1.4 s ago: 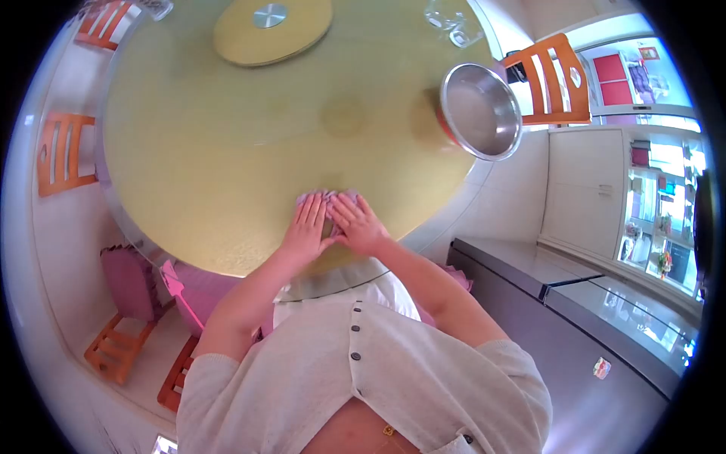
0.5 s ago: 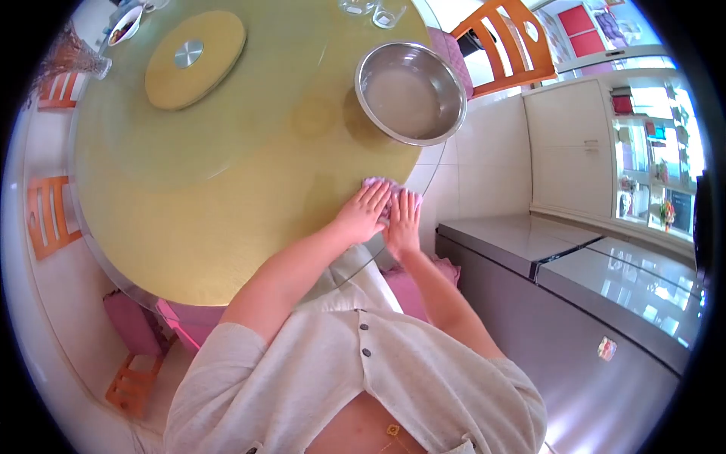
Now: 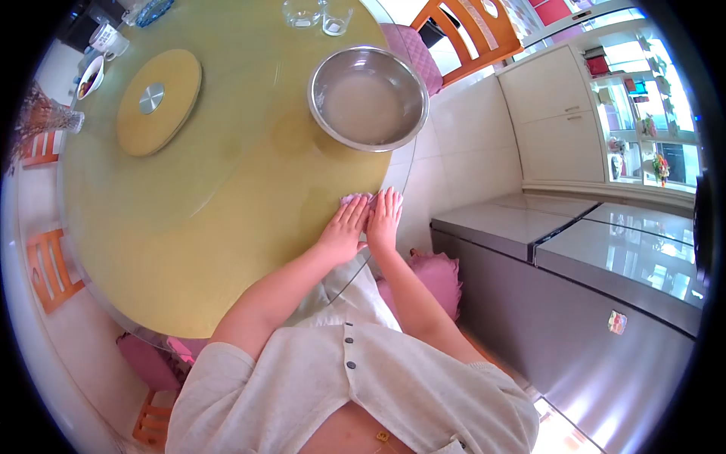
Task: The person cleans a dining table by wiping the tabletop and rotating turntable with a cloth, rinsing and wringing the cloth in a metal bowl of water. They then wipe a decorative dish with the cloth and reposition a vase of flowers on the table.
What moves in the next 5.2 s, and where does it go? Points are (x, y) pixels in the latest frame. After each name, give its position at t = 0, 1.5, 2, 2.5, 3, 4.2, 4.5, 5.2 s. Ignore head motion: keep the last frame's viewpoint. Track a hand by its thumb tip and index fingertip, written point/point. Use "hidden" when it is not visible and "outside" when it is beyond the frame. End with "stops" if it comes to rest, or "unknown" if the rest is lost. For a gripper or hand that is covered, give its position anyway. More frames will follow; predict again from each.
pink cloth: (370, 208) (250, 281) (237, 198) (203, 241) (217, 306) (265, 176) (241, 151) (172, 160)
left hand: (366, 243)/(367, 205) (267, 324)/(256, 293) (255, 232)/(229, 203) (220, 275)/(197, 251) (243, 338)/(221, 318) (275, 206)/(259, 183) (211, 205)/(210, 205) (191, 211)/(199, 209)
right hand: (372, 209)/(383, 191) (255, 284)/(244, 258) (247, 206)/(251, 177) (205, 247)/(198, 219) (231, 323)/(210, 308) (278, 177)/(269, 166) (248, 129)/(247, 121) (178, 170)/(163, 156)

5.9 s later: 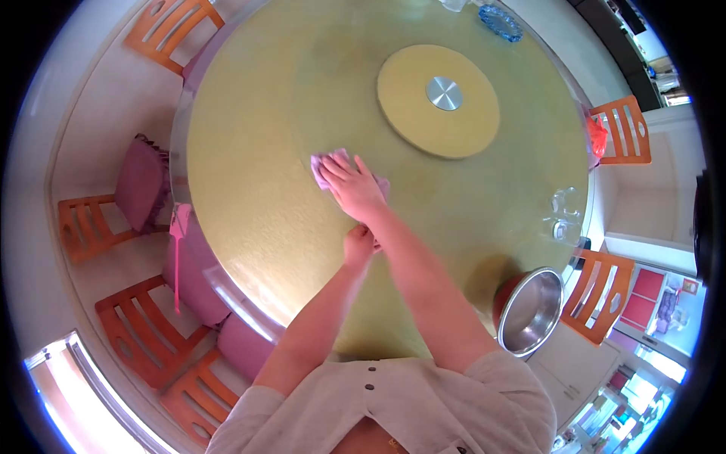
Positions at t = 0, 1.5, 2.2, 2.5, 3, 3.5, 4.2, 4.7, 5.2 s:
pink cloth: (343, 173) (330, 176) (496, 187) (471, 172) (382, 164) (482, 220) (365, 289) (387, 300) (407, 332)
left hand: (375, 225)/(380, 230) (372, 237)/(372, 240) (378, 237)/(379, 240) (379, 237)/(379, 239) (379, 237)/(380, 240) (379, 236)/(378, 238) (373, 284)/(372, 275) (400, 317)/(416, 293) (400, 365)/(422, 346)
right hand: (331, 185)/(323, 163) (316, 200)/(312, 171) (488, 197)/(508, 186) (448, 163)/(469, 146) (359, 170)/(358, 146) (474, 225)/(482, 207) (356, 310)/(362, 284) (396, 312)/(406, 285) (404, 355)/(424, 336)

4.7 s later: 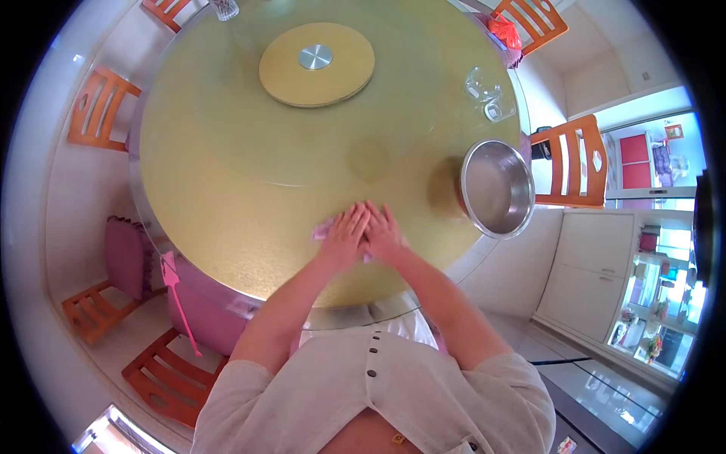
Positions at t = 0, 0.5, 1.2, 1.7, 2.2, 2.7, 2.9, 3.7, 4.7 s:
pink cloth: (346, 233) (383, 258) (402, 235) (382, 221) (418, 264) (394, 246) (380, 223) (439, 237) (481, 179)
left hand: (366, 243)/(366, 212) (394, 295)/(404, 265) (422, 268)/(416, 236) (408, 238)/(389, 212) (444, 294)/(432, 264) (415, 267)/(396, 240) (400, 240)/(384, 218) (387, 198)/(389, 189) (486, 181)/(483, 181)
right hand: (363, 242)/(359, 214) (394, 283)/(403, 256) (415, 253)/(416, 223) (398, 228)/(392, 200) (438, 279)/(431, 252) (426, 274)/(413, 251) (401, 247)/(394, 218) (438, 235)/(428, 226) (486, 189)/(482, 182)

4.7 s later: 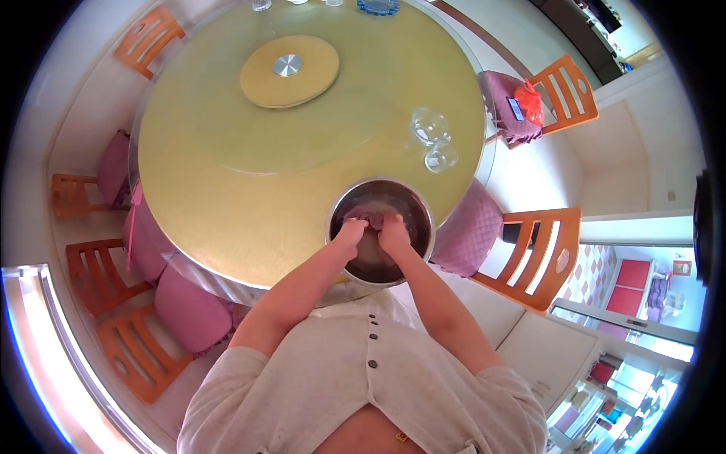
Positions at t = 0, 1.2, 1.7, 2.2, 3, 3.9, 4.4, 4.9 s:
pink cloth: (373, 218) (376, 236) (384, 230) (382, 228) (389, 228) (375, 229) (341, 214) (313, 201)
left hand: (370, 220)/(373, 221) (370, 226)/(373, 227) (374, 215)/(388, 220) (375, 214)/(388, 230) (384, 220)/(390, 230) (374, 234)/(368, 216) (331, 204)/(332, 204) (308, 196)/(311, 198)
right hand: (377, 231)/(380, 223) (382, 231)/(383, 227) (375, 223)/(376, 215) (391, 216)/(391, 207) (401, 216)/(392, 221) (390, 222)/(379, 221) (345, 215)/(344, 203) (319, 192)/(309, 181)

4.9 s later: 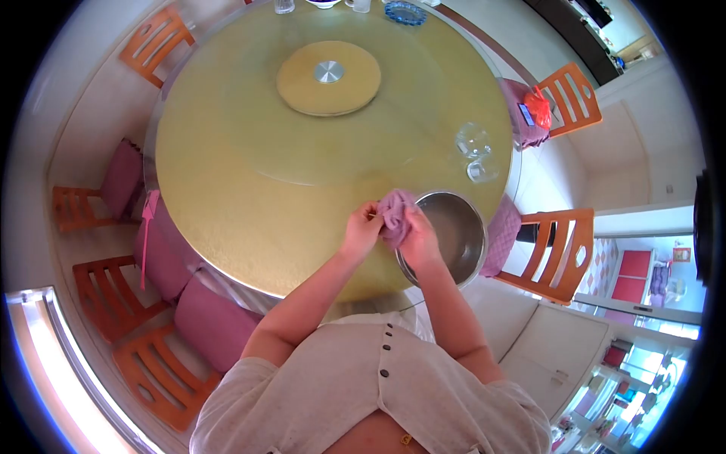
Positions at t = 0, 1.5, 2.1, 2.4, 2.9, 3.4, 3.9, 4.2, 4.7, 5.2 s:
pink cloth: (395, 216) (504, 250) (582, 314) (605, 321) (615, 294) (626, 243) (619, 181) (606, 151) (576, 126) (544, 110)
metal bowl: (440, 239) (484, 252) (563, 306) (591, 314) (607, 292) (613, 245) (609, 183) (597, 150) (558, 132) (528, 130)
left hand: (385, 210)/(386, 212) (461, 258)/(457, 256) (563, 295)/(558, 295) (592, 309)/(588, 309) (604, 288)/(600, 288) (608, 249)/(605, 248) (605, 193)/(602, 194) (597, 167)/(595, 166) (565, 156)/(561, 155) (542, 156)/(538, 156)
right hand: (409, 207)/(394, 196) (505, 263)/(504, 258) (582, 323)/(584, 319) (604, 330)/(606, 324) (616, 300)/(617, 296) (628, 249)/(628, 245) (622, 183)/(621, 179) (609, 153)/(608, 148) (579, 123)/(575, 123) (543, 101)/(540, 106)

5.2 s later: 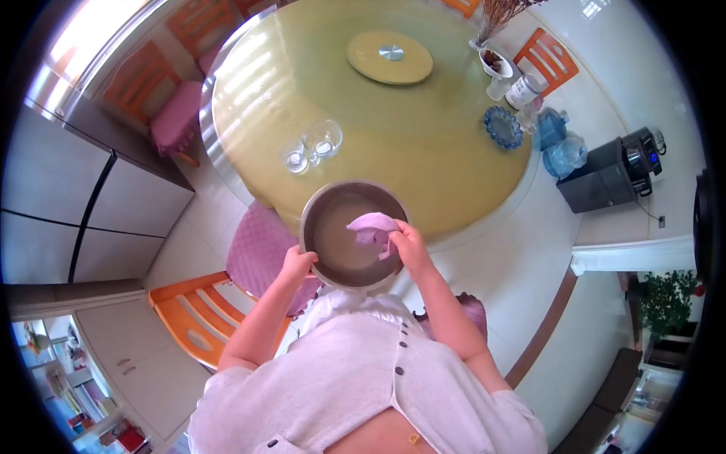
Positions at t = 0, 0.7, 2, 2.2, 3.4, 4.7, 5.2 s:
pink cloth: (373, 229) (425, 151) (436, 151) (427, 158) (451, 167) (424, 177) (443, 160)
metal bowl: (354, 235) (399, 164) (387, 79) (387, 79) (386, 79) (351, 195) (349, 193)
left hand: (316, 257)/(318, 255) (365, 192)/(364, 192) (381, 119)/(374, 120) (409, 177)/(408, 164) (386, 103)/(387, 107) (328, 234)/(327, 232) (320, 223)/(316, 232)
right hand: (392, 231)/(381, 225) (454, 145)/(438, 140) (431, 176)/(426, 154) (415, 193)/(412, 170) (432, 191)/(435, 168) (411, 208)/(406, 182) (440, 178)/(433, 158)

